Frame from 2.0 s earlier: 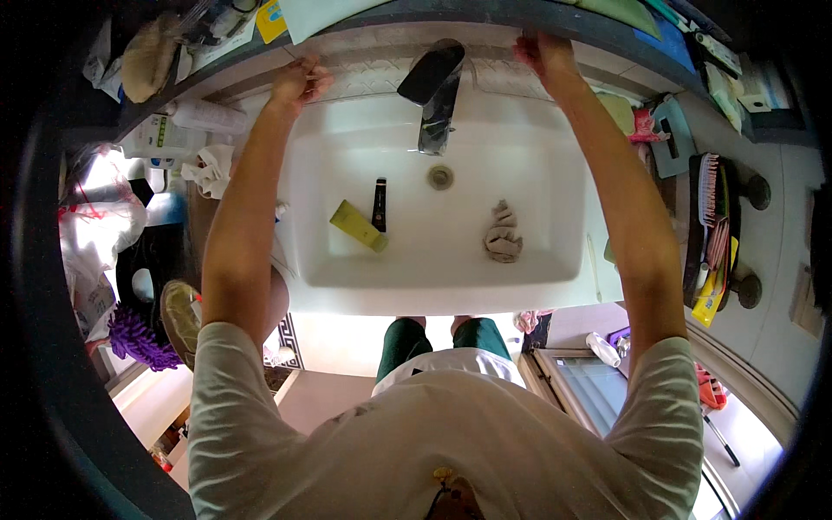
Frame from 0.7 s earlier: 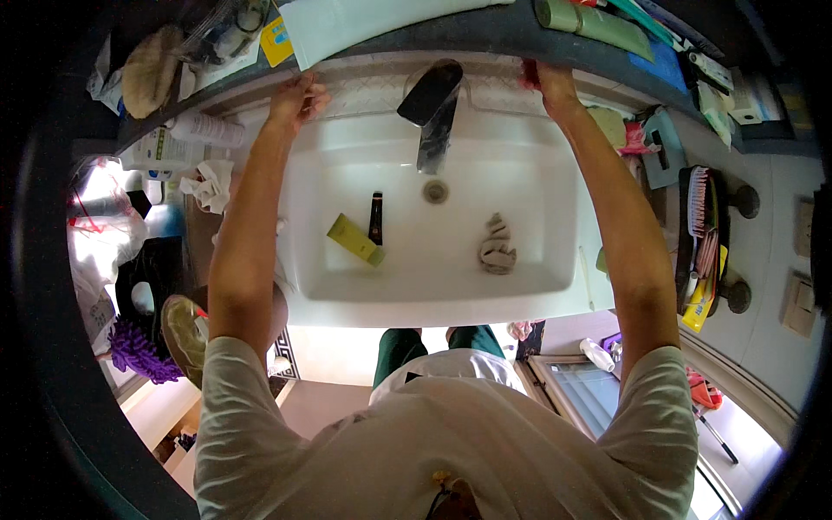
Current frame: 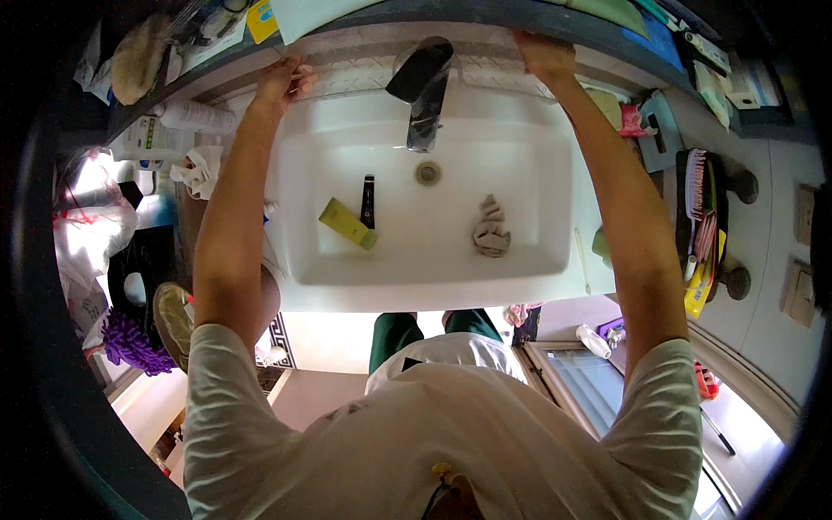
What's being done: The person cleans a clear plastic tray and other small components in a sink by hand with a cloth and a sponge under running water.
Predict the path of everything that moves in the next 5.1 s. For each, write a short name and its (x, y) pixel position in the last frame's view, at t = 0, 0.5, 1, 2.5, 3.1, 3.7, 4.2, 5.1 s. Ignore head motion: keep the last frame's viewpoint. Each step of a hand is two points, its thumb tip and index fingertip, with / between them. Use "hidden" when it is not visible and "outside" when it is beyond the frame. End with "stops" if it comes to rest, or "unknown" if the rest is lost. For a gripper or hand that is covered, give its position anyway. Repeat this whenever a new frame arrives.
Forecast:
left hand: (298, 53)/(304, 59) (300, 51)/(305, 58) (300, 53)/(307, 57) (326, 18)/(335, 30) (297, 29)/(299, 35) (324, 9)/(341, 17) (304, 17)/(337, 15) (340, 22)/(350, 31)
right hand: (510, 23)/(521, 26) (533, 21)/(518, 32) (561, 70)/(588, 70) (544, 77)/(536, 79) (532, 72)/(526, 72) (541, 74)/(531, 76) stops

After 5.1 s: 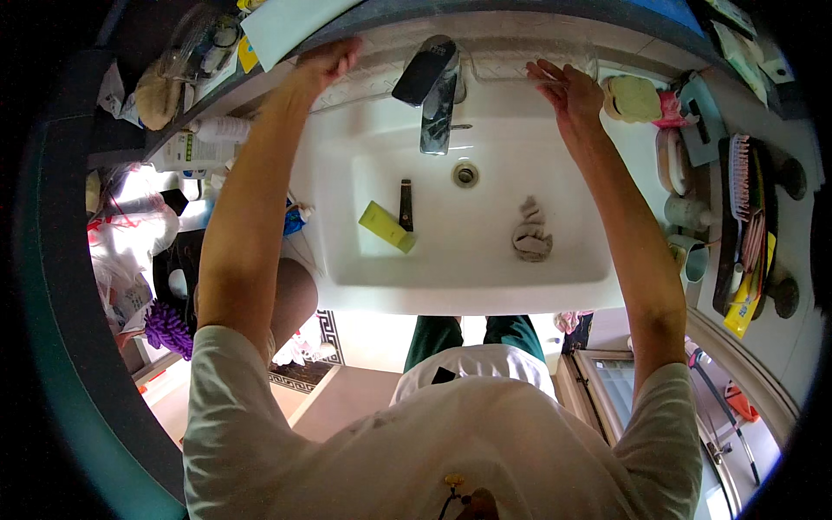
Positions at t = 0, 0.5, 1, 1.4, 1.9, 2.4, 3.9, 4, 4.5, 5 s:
clear plastic tray: (446, 61) (442, 64) (441, 64) (439, 62) (442, 62) (434, 62) (444, 61) (435, 62) (429, 73) (444, 67)
left hand: (352, 33)/(364, 41) (325, 27)/(349, 24) (319, 26)/(339, 32) (314, 31)/(333, 40) (336, 38)/(345, 45) (308, 76)/(292, 81) (314, 49)/(289, 44) (347, 38)/(334, 33) (346, 39)/(329, 34) (363, 36)/(347, 26)
right hand: (564, 65)/(557, 63) (564, 67)/(554, 64) (562, 69)/(550, 68) (555, 69)/(548, 66) (561, 63)/(567, 70) (335, 32)/(347, 51) (542, 22)/(556, 30) (525, 14)/(531, 18) (519, 26)/(508, 33) (519, 27)/(518, 25)

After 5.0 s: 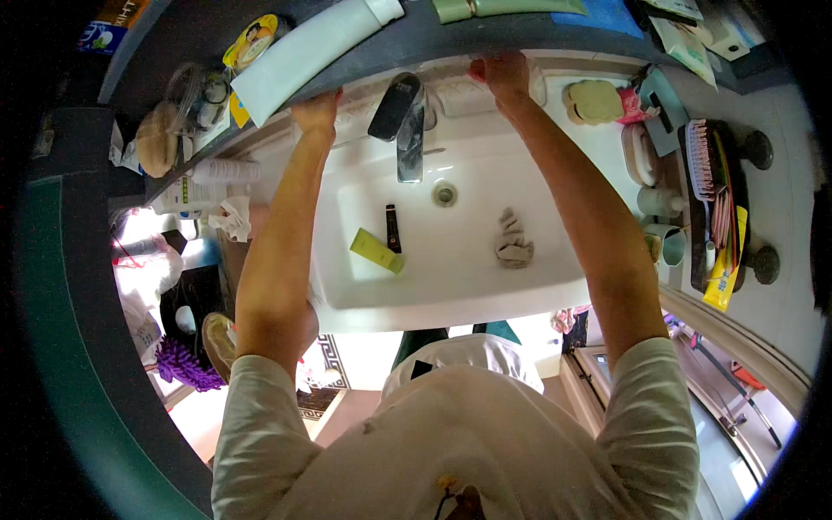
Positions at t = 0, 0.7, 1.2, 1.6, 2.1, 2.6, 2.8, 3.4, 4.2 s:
small gray cloth: (514, 242) (514, 242) (514, 242) (510, 239) (505, 236) (441, 262) (450, 262) (465, 247) (466, 245)
left hand: (335, 79)/(320, 70) (323, 88)/(318, 83) (319, 91)/(319, 91) (313, 109)/(311, 109) (400, 284)/(397, 280) (414, 233)/(436, 226) (447, 238)/(456, 230) (473, 220)/(479, 218) (460, 211)/(465, 220)
right hand: (475, 52)/(474, 50) (472, 44)/(486, 46) (473, 46)/(475, 55) (491, 73)/(494, 68) (502, 248)/(500, 234) (448, 264)/(452, 240) (464, 251)/(468, 221) (450, 261)/(447, 246) (460, 250)/(465, 232)

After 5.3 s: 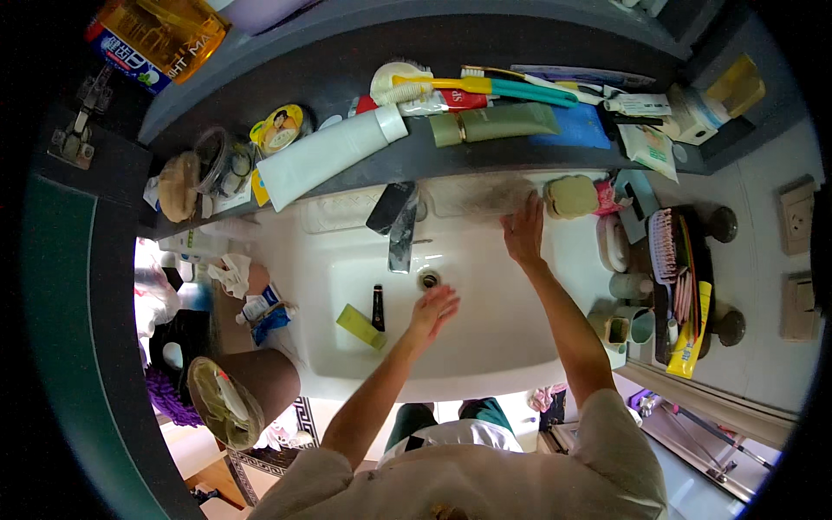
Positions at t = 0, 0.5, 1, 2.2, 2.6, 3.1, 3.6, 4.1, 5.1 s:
small gray cloth: (516, 203) (432, 232) (356, 218) (302, 260) (338, 267) (462, 273) (334, 264) (336, 294) (412, 313)
yellow-green tube: (361, 326) (361, 326) (361, 326) (361, 326) (361, 326) (361, 326) (361, 326) (354, 323) (483, 308)
slim black tube: (378, 308) (378, 308) (378, 308) (378, 308) (378, 308) (378, 308) (378, 308) (374, 301) (470, 306)
left hand: (446, 290)/(450, 283) (421, 295)/(423, 289) (382, 224)/(376, 211) (316, 278)/(317, 255) (346, 262)/(328, 255) (436, 264)/(426, 254) (333, 279)/(332, 271) (326, 306)/(325, 287) (403, 313)/(404, 297)
right hand: (506, 211)/(522, 191) (440, 250)/(427, 234) (434, 292)/(435, 265) (481, 346)/(475, 334) (491, 345)/(484, 336) (490, 342)/(482, 333) (494, 353)/(486, 345) (363, 334)/(373, 295) (494, 279)/(469, 278)

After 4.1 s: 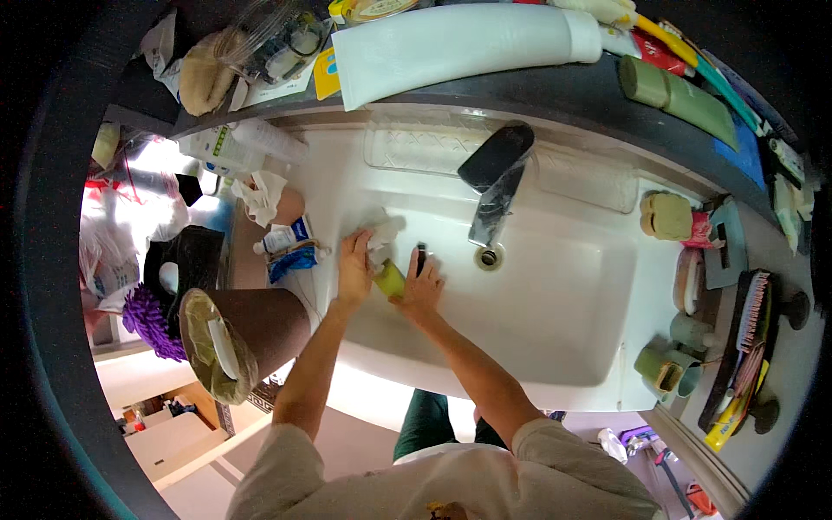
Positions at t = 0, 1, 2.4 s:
small gray cloth: (380, 242) (459, 286) (433, 289)
yellow-green tube: (390, 279) (553, 310) (575, 184)
slim black tube: (420, 261) (539, 303) (577, 165)
left hand: (364, 253)/(370, 231) (449, 283)/(455, 266) (427, 288)/(429, 269)
right hand: (396, 293)/(420, 253) (575, 281)/(546, 270) (571, 214)/(567, 187)

